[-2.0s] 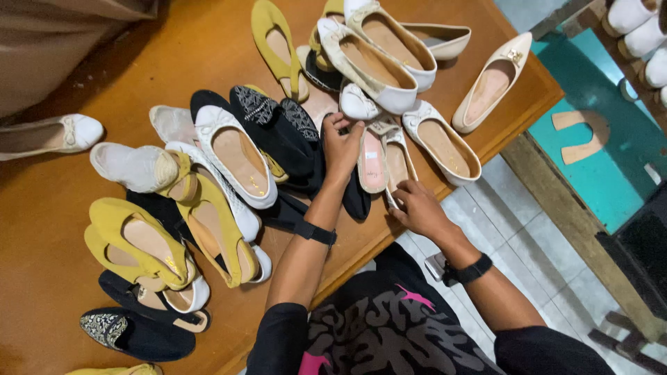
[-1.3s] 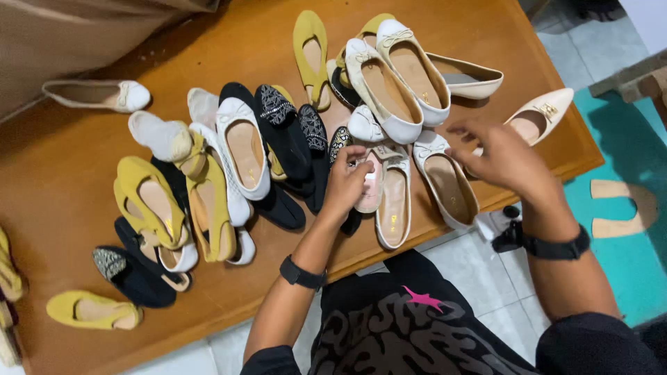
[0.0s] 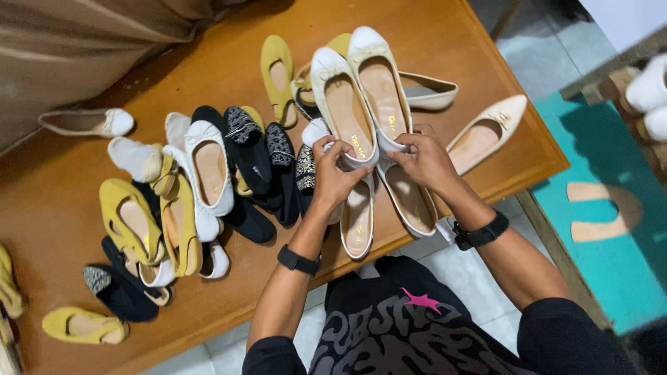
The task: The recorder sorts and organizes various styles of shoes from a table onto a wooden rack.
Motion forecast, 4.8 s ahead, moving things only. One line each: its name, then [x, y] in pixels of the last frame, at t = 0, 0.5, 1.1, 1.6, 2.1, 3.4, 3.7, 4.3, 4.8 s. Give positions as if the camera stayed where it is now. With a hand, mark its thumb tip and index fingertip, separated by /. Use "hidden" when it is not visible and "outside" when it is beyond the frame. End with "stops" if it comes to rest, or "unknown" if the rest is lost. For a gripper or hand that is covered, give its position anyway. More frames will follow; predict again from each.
cream ballet flat with white toe cap and bow: [343, 106] [392, 137] [556, 272] outside outside outside outside outside outside
cream ballet flat with white toe cap and bow: [379, 90] [451, 150] [639, 322] outside outside outside outside outside outside
left hand: [368, 171]/[350, 155] [382, 266]/[372, 247] outside outside outside outside outside outside outside
right hand: [392, 157]/[396, 145] [414, 264]/[419, 256] outside outside outside outside outside outside outside

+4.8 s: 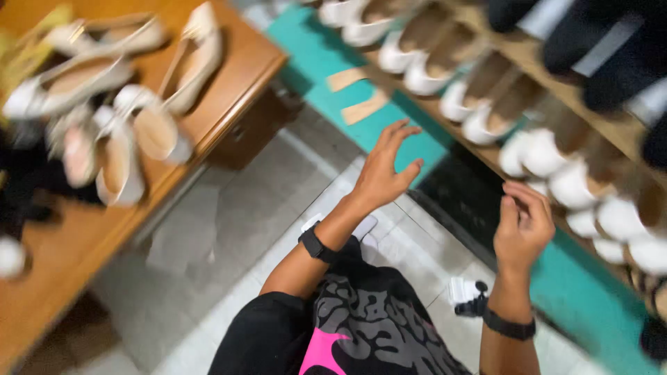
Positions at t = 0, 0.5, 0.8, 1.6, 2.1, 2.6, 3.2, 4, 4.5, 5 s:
left hand: [417, 162]/[414, 128] [127, 312]/[99, 304] outside outside outside outside outside outside outside outside
right hand: [506, 196]/[506, 190] [252, 220]/[245, 211] [125, 268]/[116, 263] outside outside outside outside outside outside outside

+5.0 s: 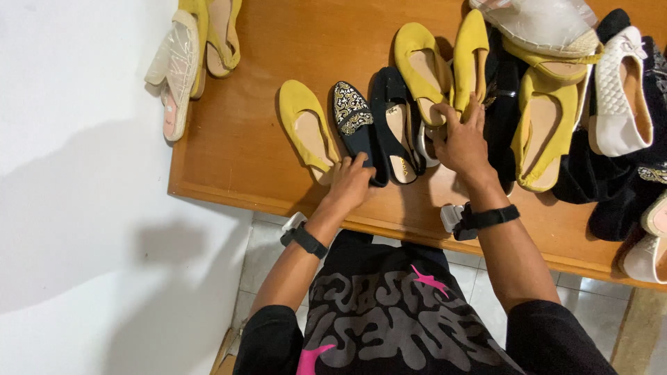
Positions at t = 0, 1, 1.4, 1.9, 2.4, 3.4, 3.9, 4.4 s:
black loafer with gold embroidery: [357, 131] [398, 129] stops
yellow slingback flat: [421, 72] [437, 70] [409, 69] [389, 66] [370, 64] [387, 57] stops
yellow slingback flat: [470, 63] [483, 80] [452, 71] [394, 62] [341, 65] [358, 63] stops
yellow slingback flat: [544, 128] [555, 127] [556, 133] [512, 129] [502, 75] [541, 80] stops
white quilted ballet flat: [622, 92] [622, 92] [622, 92] [622, 92] [622, 92] outside outside outside
plain black slingback flat: [613, 22] [613, 22] [613, 22] [613, 22] [613, 22] [613, 22] [613, 22] [648, 77]
beige mesh espadrille with pink insole: [540, 21] [540, 21] [509, 12] [473, 4] outside stops
yellow espadrille sandal: [554, 61] [554, 61] [547, 56] [464, 58] [452, 18] stops
white ballet flat with bow: hidden hidden [588, 68] [495, 115] [448, 91] [439, 92] stops
left hand: [373, 192]/[374, 177] [470, 145]/[466, 111] [451, 133]/[440, 93] [406, 114]/[383, 84] [361, 106]/[325, 88] [563, 144]/[571, 126] [628, 165]/[654, 116] [595, 140]/[631, 105]
right hand: [432, 137]/[437, 107] [510, 170]/[567, 125] [541, 170]/[568, 137] [513, 177]/[528, 144] [476, 139]/[495, 108] [666, 145]/outside outside [654, 193]/outside

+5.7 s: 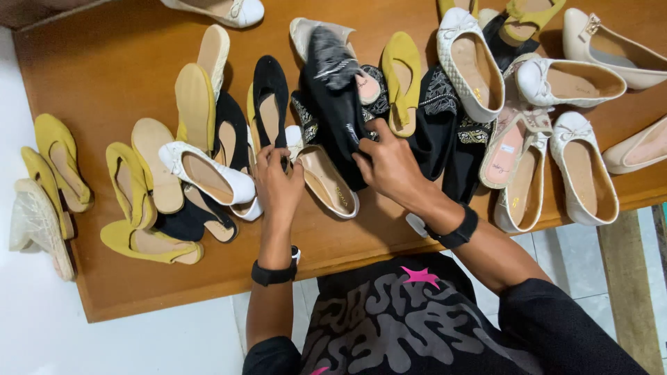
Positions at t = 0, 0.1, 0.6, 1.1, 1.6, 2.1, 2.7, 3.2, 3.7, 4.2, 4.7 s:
plain black slingback flat: [270, 104] [269, 106] [253, 118] [253, 118] [253, 118] [253, 118] [253, 118] [253, 118] hidden hidden hidden
black loafer with silver embroidery: [336, 92] [312, 106] [280, 130] stops
yellow slingback flat: [401, 83] [401, 83] [391, 84] [392, 76] [349, 124] [341, 137] [348, 144] [357, 146] stops
beige mesh espadrille with pink insole: [509, 130] [509, 130] [509, 130] [509, 130] [509, 130] [509, 130] [509, 130] [509, 130] [509, 130] [527, 141] [546, 147]
left hand: [298, 162]/[287, 155] [296, 163]/[285, 155] [293, 164]/[285, 154] [301, 173]/[295, 164] [316, 182]/[311, 173] [318, 190]/[309, 180] [323, 192]/[318, 184] [365, 201]/[363, 195] [472, 197]/[464, 177] [504, 182]/[489, 177] [540, 203]/[524, 200]
right hand: [356, 157]/[363, 152] [348, 163]/[351, 156] [392, 132]/[399, 103] [387, 118]/[412, 91] [380, 166]/[395, 131] [368, 183]/[374, 143] [382, 180]/[384, 168] [456, 195]/[459, 185] [552, 219]/[551, 209] [575, 211]/[572, 203] [543, 184]/[533, 173]

